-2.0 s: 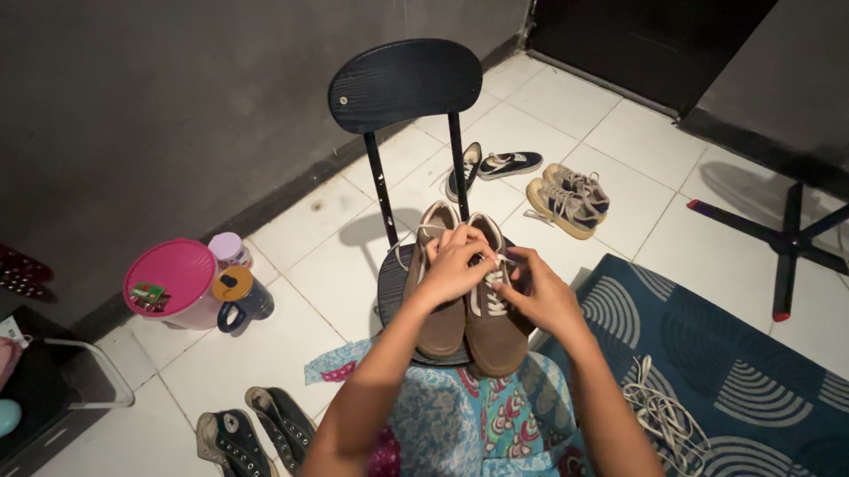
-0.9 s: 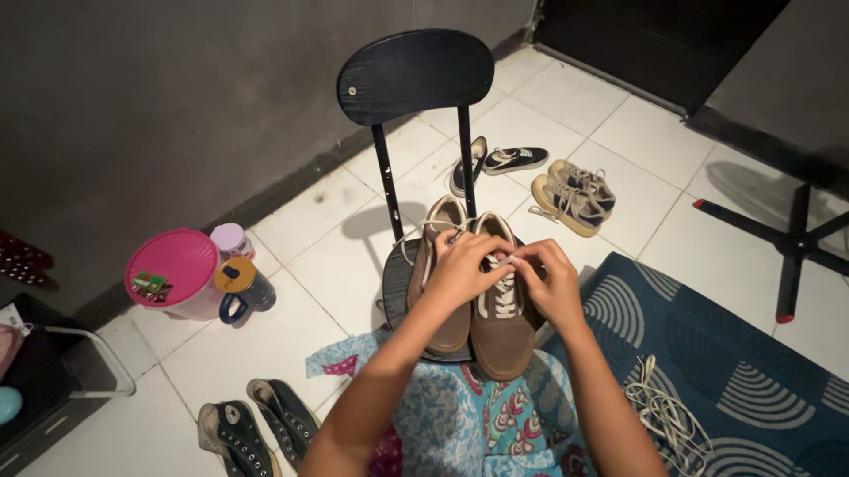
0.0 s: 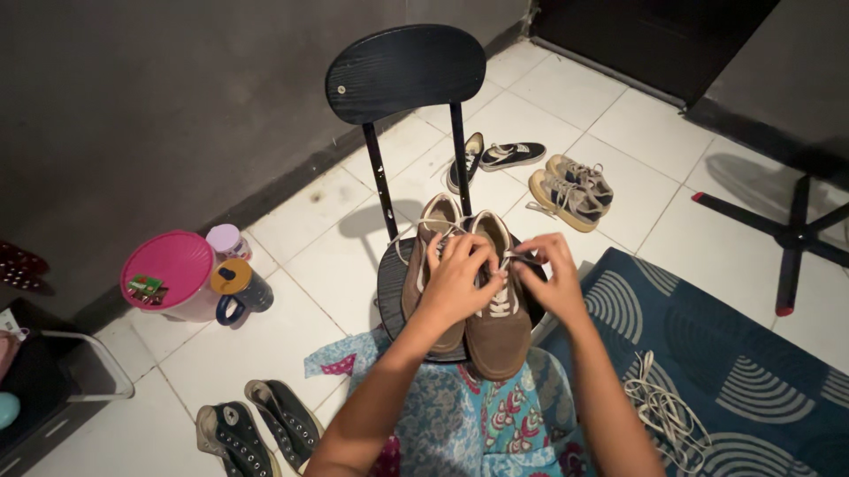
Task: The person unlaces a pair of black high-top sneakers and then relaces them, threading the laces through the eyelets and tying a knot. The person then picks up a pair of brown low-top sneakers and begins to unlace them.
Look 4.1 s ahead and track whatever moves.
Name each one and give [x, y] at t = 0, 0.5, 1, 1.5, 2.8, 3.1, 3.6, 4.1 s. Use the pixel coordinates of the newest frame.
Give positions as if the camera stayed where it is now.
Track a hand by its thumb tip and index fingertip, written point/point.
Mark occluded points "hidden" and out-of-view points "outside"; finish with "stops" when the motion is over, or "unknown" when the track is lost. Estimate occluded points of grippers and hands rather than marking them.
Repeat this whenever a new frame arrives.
left hand: [501, 277]/[487, 268] [508, 284]/[512, 252] [514, 260]/[494, 261] [519, 252]/[494, 253] stops
right hand: [513, 266]/[516, 250] [514, 269]/[520, 265] [528, 265]/[525, 269] [517, 269]/[515, 276] [526, 314]/[529, 318] [523, 261]/[532, 259] [534, 305]/[533, 313] [541, 310]/[540, 322]

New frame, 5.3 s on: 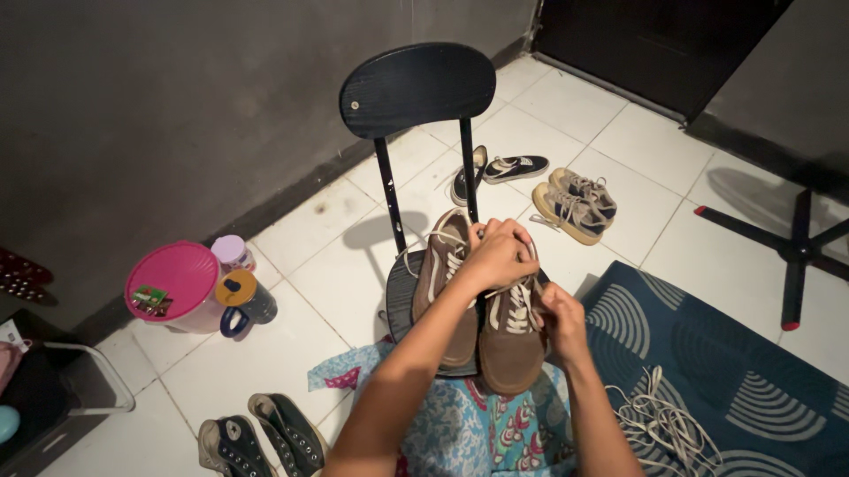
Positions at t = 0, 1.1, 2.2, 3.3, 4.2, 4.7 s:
brown low-top sneaker: [512, 317] [512, 319] [517, 312] [509, 297] [512, 308] [513, 309]
white shoelace: [519, 303] [520, 302] [526, 298] [514, 279] [517, 291] [516, 288]
left hand: [535, 270]/[522, 273] [530, 288]/[516, 285] [533, 283]/[527, 275] [495, 258]/[495, 250] [510, 272]/[512, 267] [517, 301]/[517, 294]
right hand: [556, 295]/[547, 307] [541, 276]/[545, 275] [551, 281]/[547, 287] [535, 267]/[534, 262] [531, 281]/[528, 283] [522, 284]/[520, 270]

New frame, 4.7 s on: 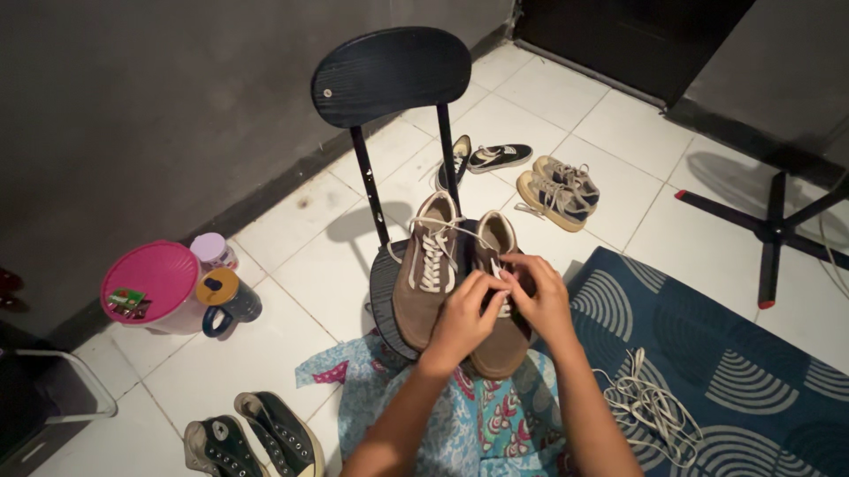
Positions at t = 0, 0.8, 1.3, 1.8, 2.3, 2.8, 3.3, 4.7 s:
white shoelace: [501, 281] [500, 288] [504, 283] [500, 293] [503, 301] [489, 309] [505, 281] [493, 292]
left hand: [503, 294]/[502, 287] [494, 270]/[494, 261] [487, 274]/[484, 258] [500, 288]/[504, 281] [482, 294]/[479, 260] [479, 258]/[472, 254] [482, 269]/[480, 262] [488, 265]/[480, 257]
right hand: [507, 277]/[505, 263] [499, 280]/[498, 260] [508, 269]/[502, 264] [498, 278]/[492, 263] [499, 283]/[493, 282] [494, 311]/[489, 305] [522, 279]/[530, 247] [492, 281]/[498, 276]

